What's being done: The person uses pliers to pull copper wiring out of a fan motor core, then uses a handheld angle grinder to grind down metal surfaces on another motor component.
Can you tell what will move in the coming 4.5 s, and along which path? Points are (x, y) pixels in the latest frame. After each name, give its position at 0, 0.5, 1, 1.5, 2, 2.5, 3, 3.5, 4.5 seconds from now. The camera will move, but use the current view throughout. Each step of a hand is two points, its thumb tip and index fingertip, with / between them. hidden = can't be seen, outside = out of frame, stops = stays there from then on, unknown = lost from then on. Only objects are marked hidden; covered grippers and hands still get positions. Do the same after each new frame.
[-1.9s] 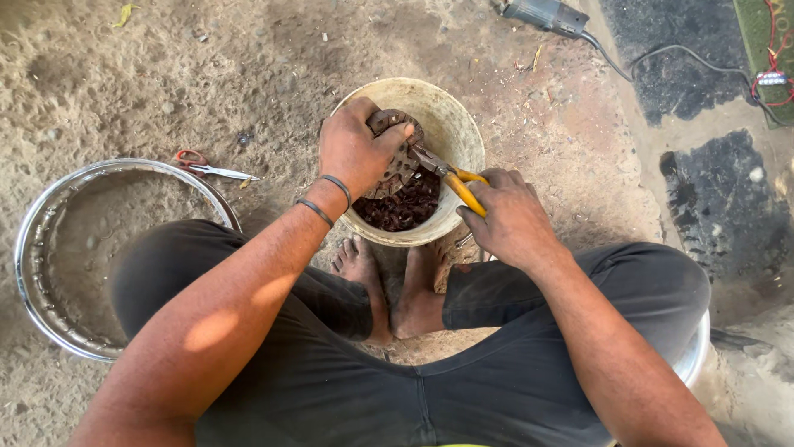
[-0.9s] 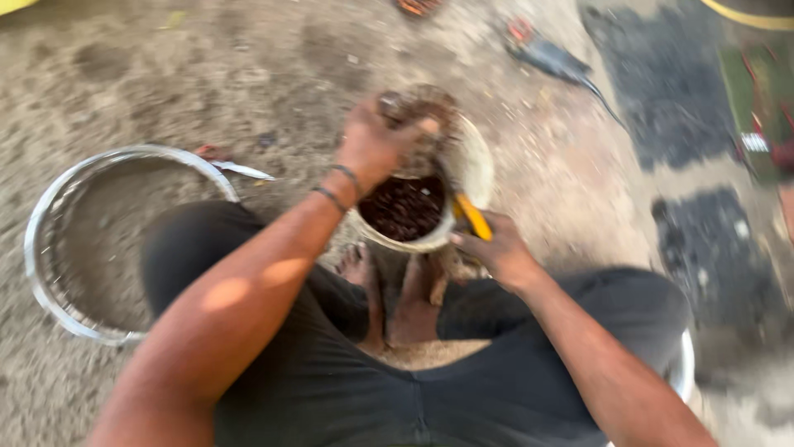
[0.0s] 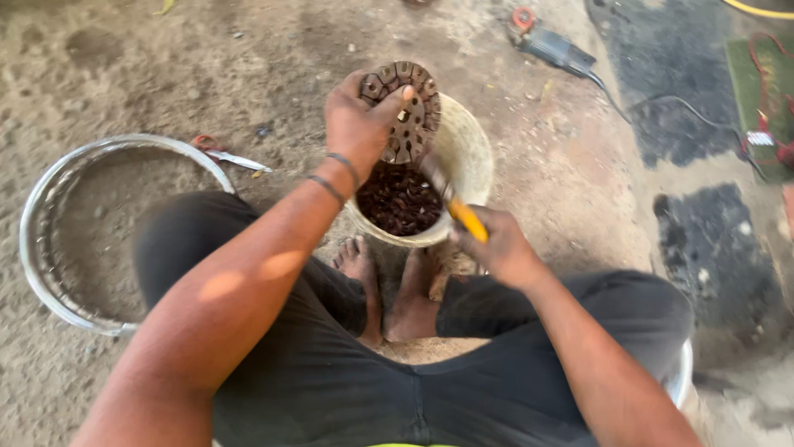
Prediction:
round metal fan motor core: (399, 113) (391, 125) (429, 140) (433, 131) (399, 130) (370, 107) (403, 129) (425, 134) (363, 98)
yellow-handled pliers: (453, 205) (473, 191) (459, 196) (460, 196) (462, 188) (457, 209) (470, 188) (460, 191) (454, 212)
left hand: (405, 92)/(393, 83) (399, 107)/(384, 102) (437, 153)/(415, 146) (441, 146)/(418, 140) (405, 111)/(393, 102) (371, 84)/(358, 86) (411, 112)/(393, 103) (434, 148)/(414, 127) (364, 74)/(335, 79)
right hand: (453, 243)/(454, 234) (484, 225)/(489, 203) (461, 226)/(476, 230) (454, 221)/(466, 215) (460, 218)/(461, 229) (463, 239)/(469, 227) (473, 220)/(481, 210) (462, 216)/(472, 224) (455, 240)/(469, 244)

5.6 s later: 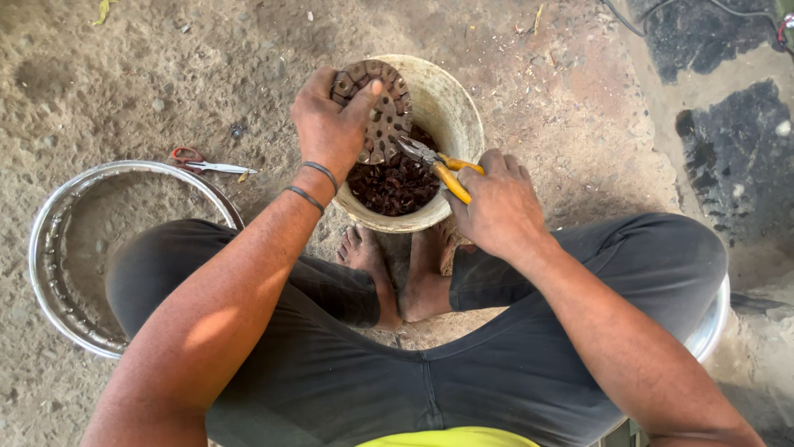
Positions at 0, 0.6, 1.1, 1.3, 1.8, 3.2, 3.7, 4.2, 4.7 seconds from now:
round metal fan motor core: (375, 112) (365, 99) (371, 93) (373, 99) (347, 81) (361, 89) (366, 96) (359, 89) (353, 86)
yellow-handled pliers: (440, 165) (449, 158) (445, 166) (445, 167) (453, 157) (461, 153) (443, 165) (442, 170) (468, 160)
left hand: (375, 85)/(357, 89) (360, 74)/(343, 80) (367, 64)/(349, 78) (372, 71)/(353, 82) (336, 52)/(319, 71) (355, 65)/(328, 74) (360, 68)/(346, 75) (354, 59)/(336, 76) (349, 58)/(329, 72)
right hand: (449, 200)/(464, 184) (457, 191)/(470, 199) (452, 196)/(460, 201) (451, 196)/(460, 199) (456, 189)/(475, 194) (469, 183)/(483, 174) (448, 196)/(461, 181) (448, 200)/(471, 196) (476, 192)/(485, 181)

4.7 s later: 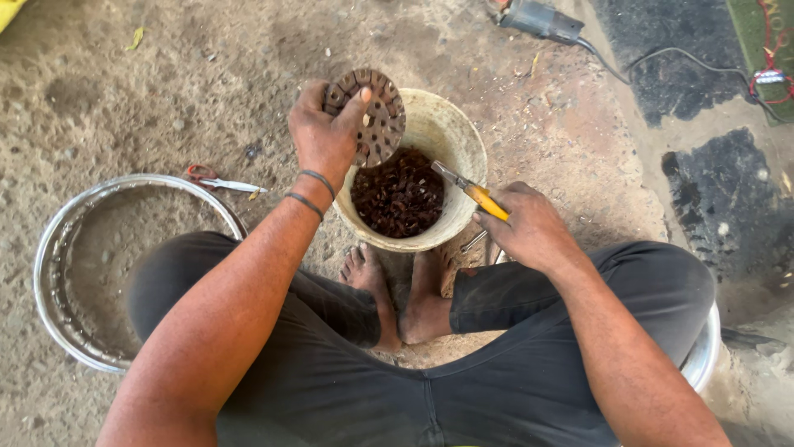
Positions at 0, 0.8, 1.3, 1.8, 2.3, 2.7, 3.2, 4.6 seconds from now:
round metal fan motor core: (368, 118) (412, 144) (382, 152) (375, 124) (387, 147) (399, 166) (396, 168) (386, 145)
yellow-handled pliers: (470, 189) (447, 189) (450, 178) (451, 184) (467, 169) (450, 180) (448, 184) (478, 198)
left hand: (366, 93)/(347, 104) (419, 154)/(400, 144) (375, 117)/(366, 118) (375, 94)/(361, 100) (391, 123)/(377, 120) (406, 144)/(383, 150) (402, 136)/(382, 137) (388, 118)/(374, 124)
right hand: (478, 219)/(486, 209) (452, 218)/(464, 201) (452, 206)/(460, 190) (458, 206)/(458, 217) (486, 211)/(484, 181) (462, 222)/(469, 193) (456, 216)/(467, 197) (488, 228)/(496, 211)

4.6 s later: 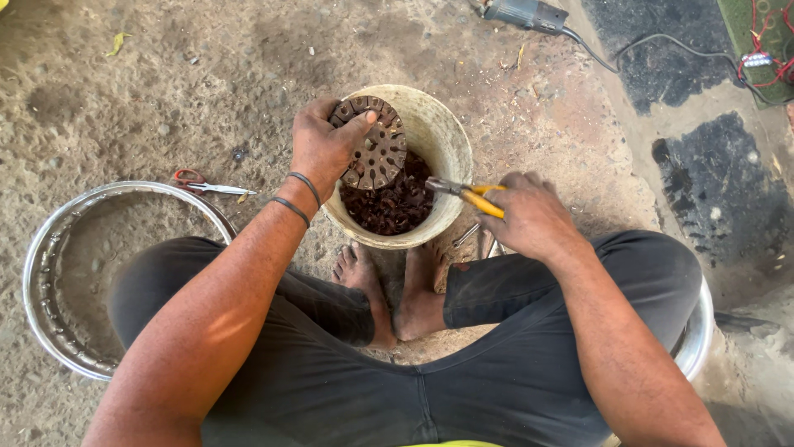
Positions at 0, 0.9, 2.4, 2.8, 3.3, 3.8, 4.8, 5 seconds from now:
round metal fan motor core: (371, 143) (385, 172) (370, 146) (362, 142) (386, 170) (380, 160) stops
yellow-handled pliers: (466, 192) (437, 192) (439, 170) (460, 183) (439, 177) (435, 172) (442, 183) (441, 186)
left hand: (372, 115)/(359, 122) (392, 122)/(379, 141) (351, 118)/(345, 125) (360, 113)/(348, 110) (394, 143)/(373, 143) (370, 125)/(368, 139) (398, 145)/(380, 130) (402, 148)/(383, 135)
right hand: (478, 222)/(485, 204) (441, 220)/(451, 204) (445, 200)/(463, 192) (474, 213)/(476, 189) (452, 214)/(458, 185) (440, 206)/(455, 188) (453, 220)/(456, 211) (447, 219)/(455, 214)

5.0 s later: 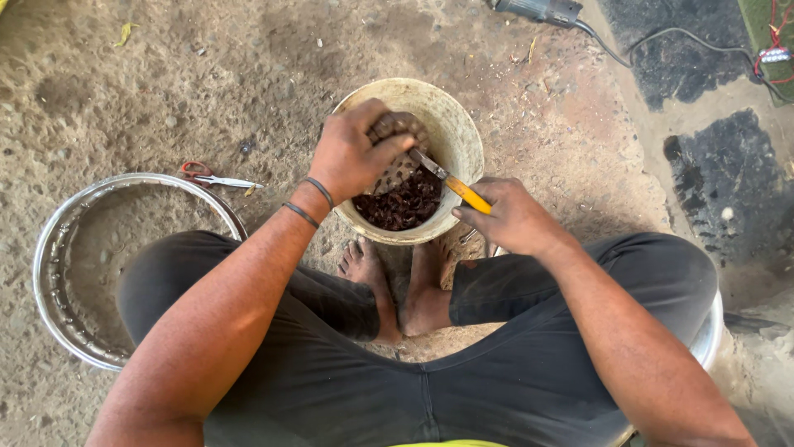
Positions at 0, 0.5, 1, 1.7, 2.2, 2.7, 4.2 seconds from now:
round metal fan motor core: (393, 151) (370, 136) (379, 156) (393, 147) (378, 158) (380, 134) (401, 144)
yellow-handled pliers: (450, 181) (452, 176) (458, 172) (436, 184) (439, 170) (451, 176) (445, 180)
left hand: (412, 142)/(393, 128) (374, 107)/(362, 104) (379, 113)/(373, 133) (415, 148)/(387, 148) (365, 119)/(359, 130) (390, 119)/(379, 93) (421, 151)/(395, 146)
right hand: (456, 215)/(464, 210) (456, 210)/(461, 215) (487, 213)/(480, 183) (442, 216)/(448, 193) (454, 209)/(465, 189) (472, 197)/(467, 213) (448, 212)/(457, 197)

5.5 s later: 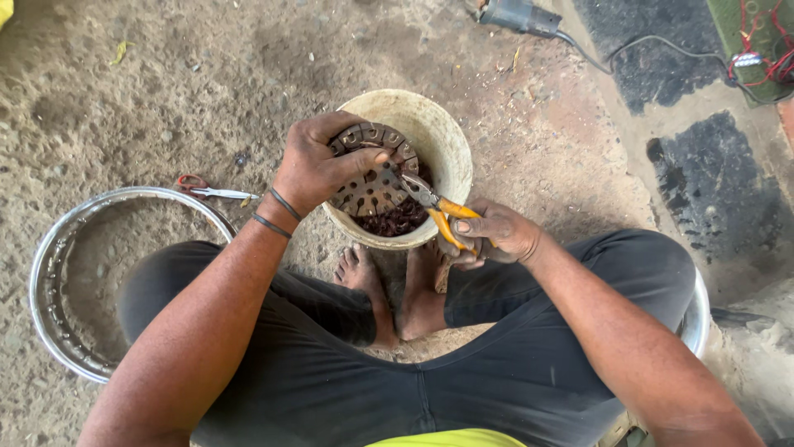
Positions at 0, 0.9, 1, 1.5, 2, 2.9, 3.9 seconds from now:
round metal fan motor core: (372, 169) (387, 152) (393, 151) (375, 165) (386, 142) (373, 163) (380, 140)
yellow-handled pliers: (435, 206) (438, 185) (435, 189) (431, 173) (433, 187) (433, 174) (443, 184)
left hand: (383, 161)/(367, 131) (400, 151)/(379, 139) (403, 158)/(386, 147) (365, 126)/(360, 141) (400, 150)/(380, 141) (376, 130)/(356, 138) (382, 121)/(373, 99)
right hand: (463, 227)/(456, 243) (444, 218)/(456, 212) (443, 222)/(456, 214) (443, 210)/(453, 190) (440, 220)/(449, 204) (450, 215)/(459, 188) (463, 220)/(464, 232)

